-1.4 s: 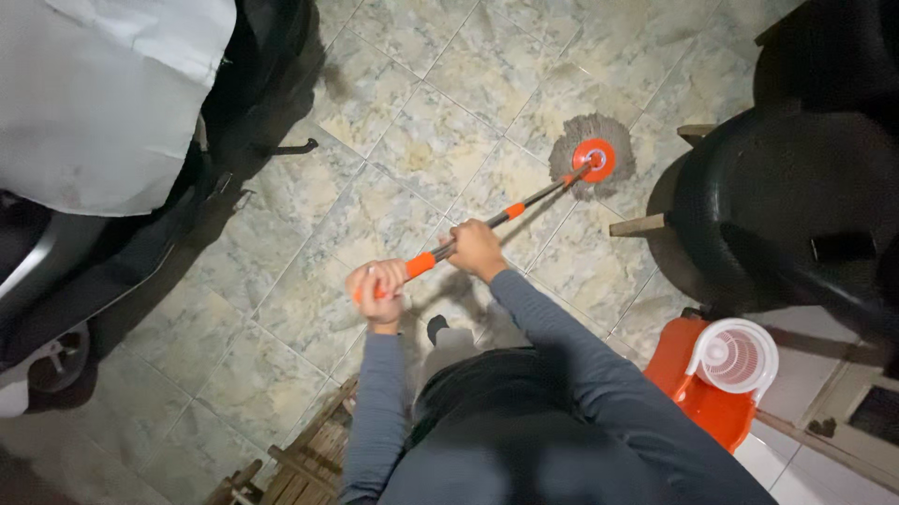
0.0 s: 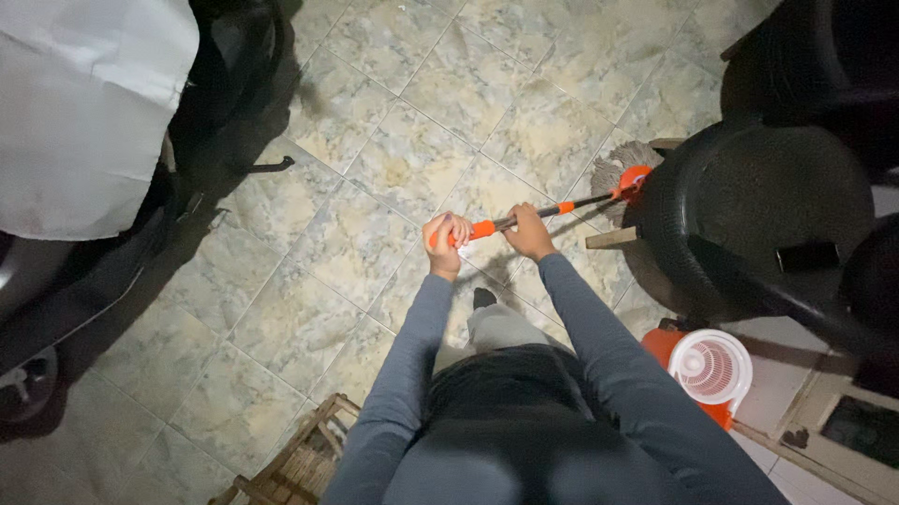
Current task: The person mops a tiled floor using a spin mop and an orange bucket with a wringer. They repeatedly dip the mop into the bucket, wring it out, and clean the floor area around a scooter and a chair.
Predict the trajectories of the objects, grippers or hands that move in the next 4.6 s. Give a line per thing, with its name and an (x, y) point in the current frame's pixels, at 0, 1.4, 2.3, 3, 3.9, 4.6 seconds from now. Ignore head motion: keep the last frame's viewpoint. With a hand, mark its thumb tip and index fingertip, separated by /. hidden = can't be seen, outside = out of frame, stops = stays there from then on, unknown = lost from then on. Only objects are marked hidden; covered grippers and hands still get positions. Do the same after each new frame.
orange spin mop with grey strands: (566, 208) (379, 285) (417, 265) (303, 245) (431, 246) (438, 245)
left hand: (449, 216)/(455, 239) (175, 331)/(213, 344) (219, 291)/(240, 309) (7, 234)/(53, 259) (260, 227)/(275, 248) (260, 216)/(271, 240)
right hand: (503, 229)/(511, 219) (343, 298)/(347, 286) (369, 280)/(376, 272) (250, 253)/(257, 244) (391, 252)/(397, 244) (396, 242)/(401, 238)

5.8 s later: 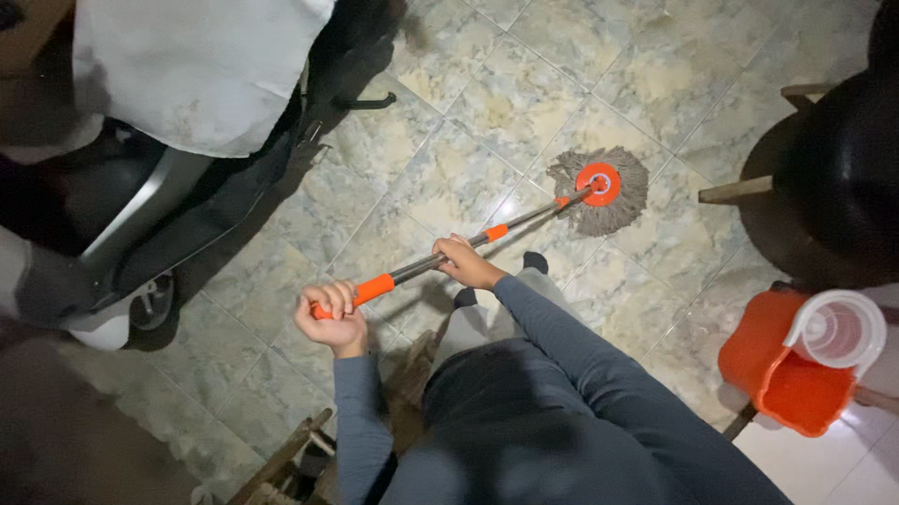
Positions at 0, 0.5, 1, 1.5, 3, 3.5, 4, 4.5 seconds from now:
orange spin mop with grey strands: (496, 231) (584, 205) (603, 215) (504, 230) (590, 179) (521, 196) (546, 185) (579, 131)
left hand: (301, 298)/(324, 310) (417, 213)/(435, 229) (446, 232)/(458, 256) (303, 332)/(331, 342) (472, 235)/(481, 249) (356, 266)/(374, 282) (393, 259)/(408, 271) (430, 168)/(439, 183)
right hand: (439, 268)/(438, 258) (519, 227)/(520, 216) (533, 234)/(537, 231) (438, 263)/(452, 260) (540, 213)/(539, 196) (464, 241)/(466, 215) (504, 236)/(491, 205) (526, 180)/(518, 147)

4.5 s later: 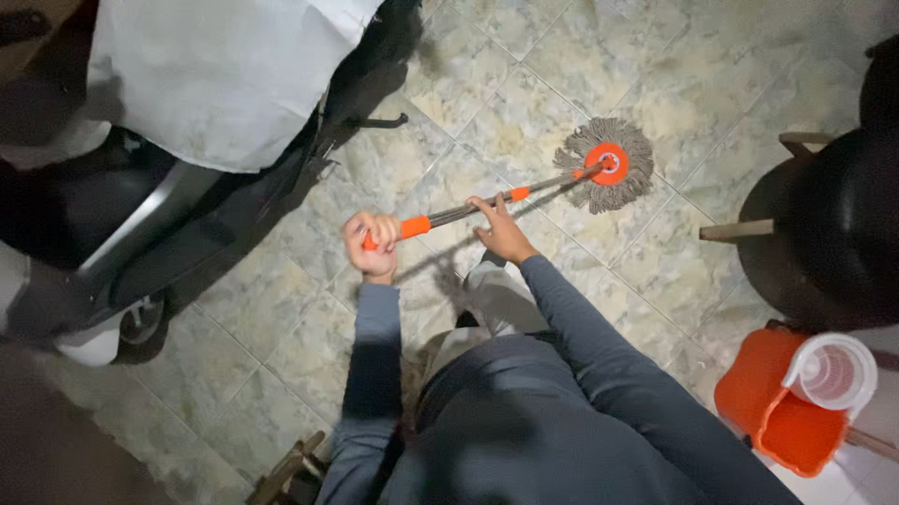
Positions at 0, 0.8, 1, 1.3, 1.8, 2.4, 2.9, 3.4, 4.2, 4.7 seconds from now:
orange spin mop with grey strands: (518, 194) (557, 121) (533, 102) (498, 66) (523, 43) (614, 45) (673, 46) outside outside outside
left hand: (361, 225)/(372, 239) (427, 111)/(431, 124) (397, 77)/(400, 97) (337, 26)/(343, 55) (376, 13)/(376, 40) (498, 29)/(495, 45) (589, 25)/(581, 41) outside outside outside
right hand: (474, 231)/(467, 199) (507, 160)/(512, 131) (478, 133)/(493, 111) (428, 97)/(433, 86) (442, 75)/(447, 70) (524, 80)/(532, 67) (586, 80)/(598, 76) (530, 3)/outside outside outside

